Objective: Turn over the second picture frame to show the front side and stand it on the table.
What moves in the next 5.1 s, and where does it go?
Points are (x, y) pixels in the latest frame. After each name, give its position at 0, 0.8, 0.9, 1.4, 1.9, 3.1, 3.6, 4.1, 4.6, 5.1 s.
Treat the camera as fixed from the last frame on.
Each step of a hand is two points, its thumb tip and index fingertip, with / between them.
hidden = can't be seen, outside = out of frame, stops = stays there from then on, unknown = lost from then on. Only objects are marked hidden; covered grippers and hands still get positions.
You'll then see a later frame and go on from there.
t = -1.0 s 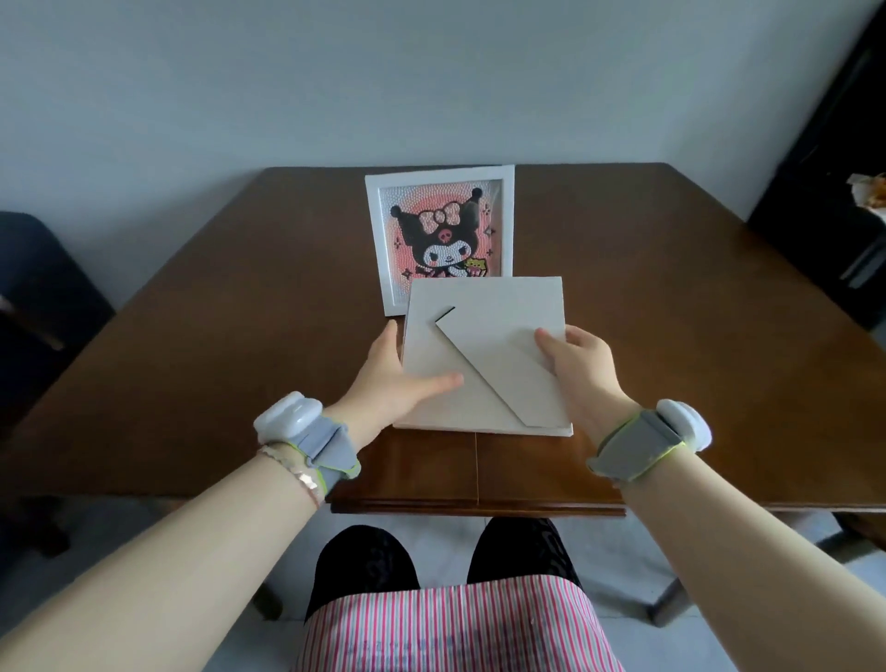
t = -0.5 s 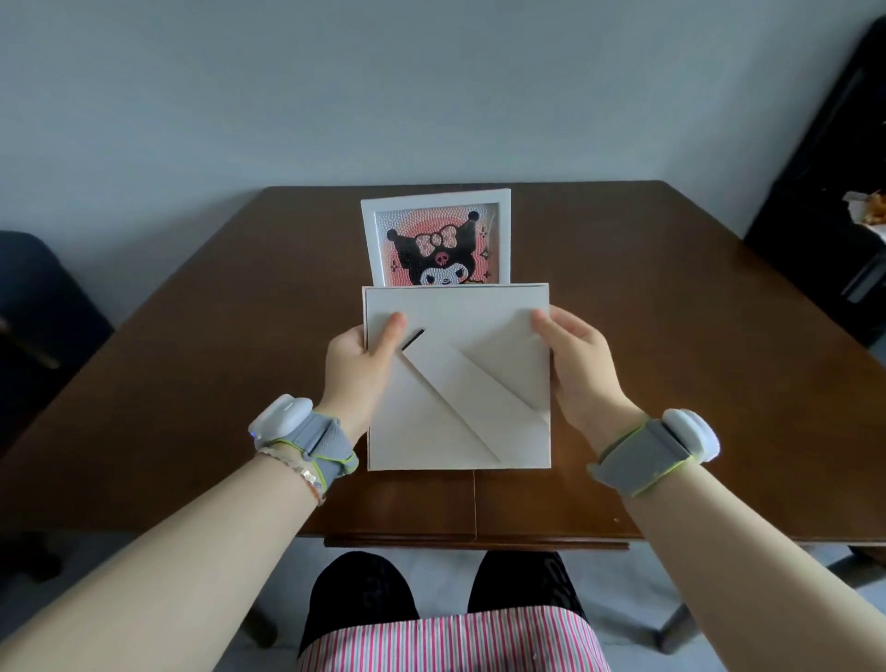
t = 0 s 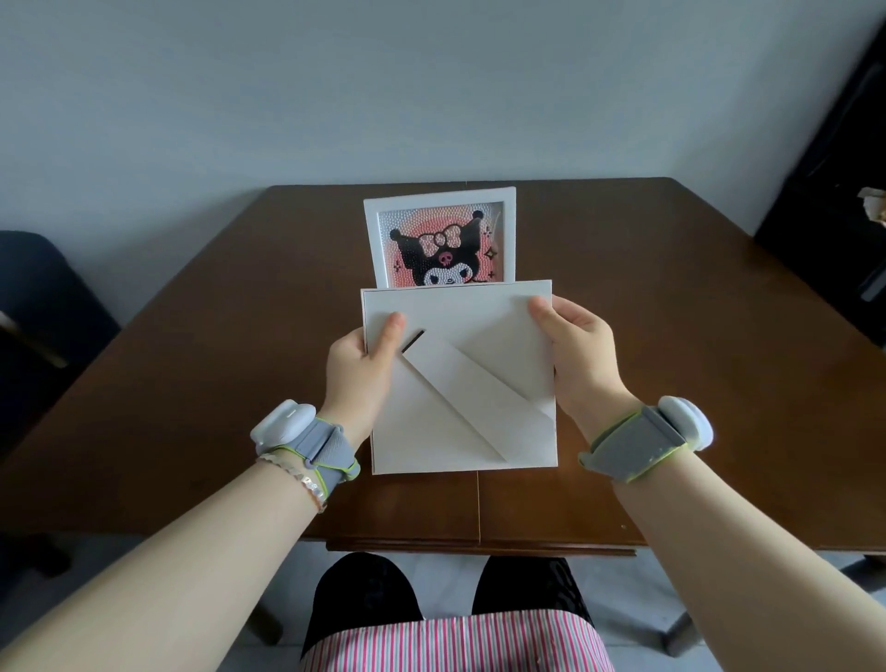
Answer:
white picture frame with back panel and cartoon face drawing: (461, 376) (476, 375) (478, 376) (482, 376) (502, 366) (406, 308) (418, 313) (422, 321) (402, 312) (449, 315)
left hand: (396, 311)/(401, 344) (422, 295)/(401, 341) (420, 295)/(396, 342) (424, 312)/(437, 331) (418, 369)/(425, 373) (352, 315)/(365, 324) (362, 321)/(376, 331) (376, 326)/(386, 336) (365, 325)/(374, 337) (426, 361)/(425, 344)
right hand: (528, 298)/(517, 302) (428, 292)/(437, 286) (430, 292)/(441, 287) (456, 281)/(460, 281) (497, 277)/(503, 284) (481, 339)/(469, 336) (491, 339)/(485, 335) (502, 334)/(494, 330) (433, 394)/(429, 372) (471, 362)/(476, 348)

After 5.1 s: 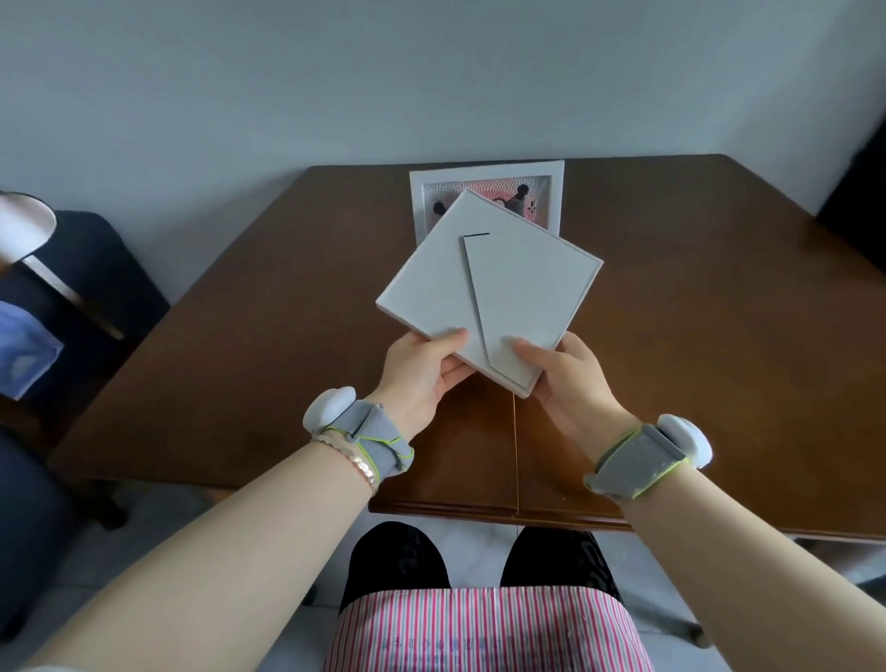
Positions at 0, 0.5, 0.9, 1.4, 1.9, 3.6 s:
white picture frame with back panel and cartoon face drawing: (491, 290) (508, 278) (480, 334) (447, 310) (326, 272) (328, 310)
left hand: (467, 335)/(466, 318) (443, 298)/(434, 298) (435, 287)/(422, 322) (409, 253)/(379, 296) (318, 192)/(311, 228) (231, 221)/(283, 265)
right hand: (513, 338)/(517, 325) (530, 343)/(545, 315) (524, 330)/(530, 332) (497, 303)/(534, 277) (279, 261)/(312, 234) (382, 295)/(386, 289)

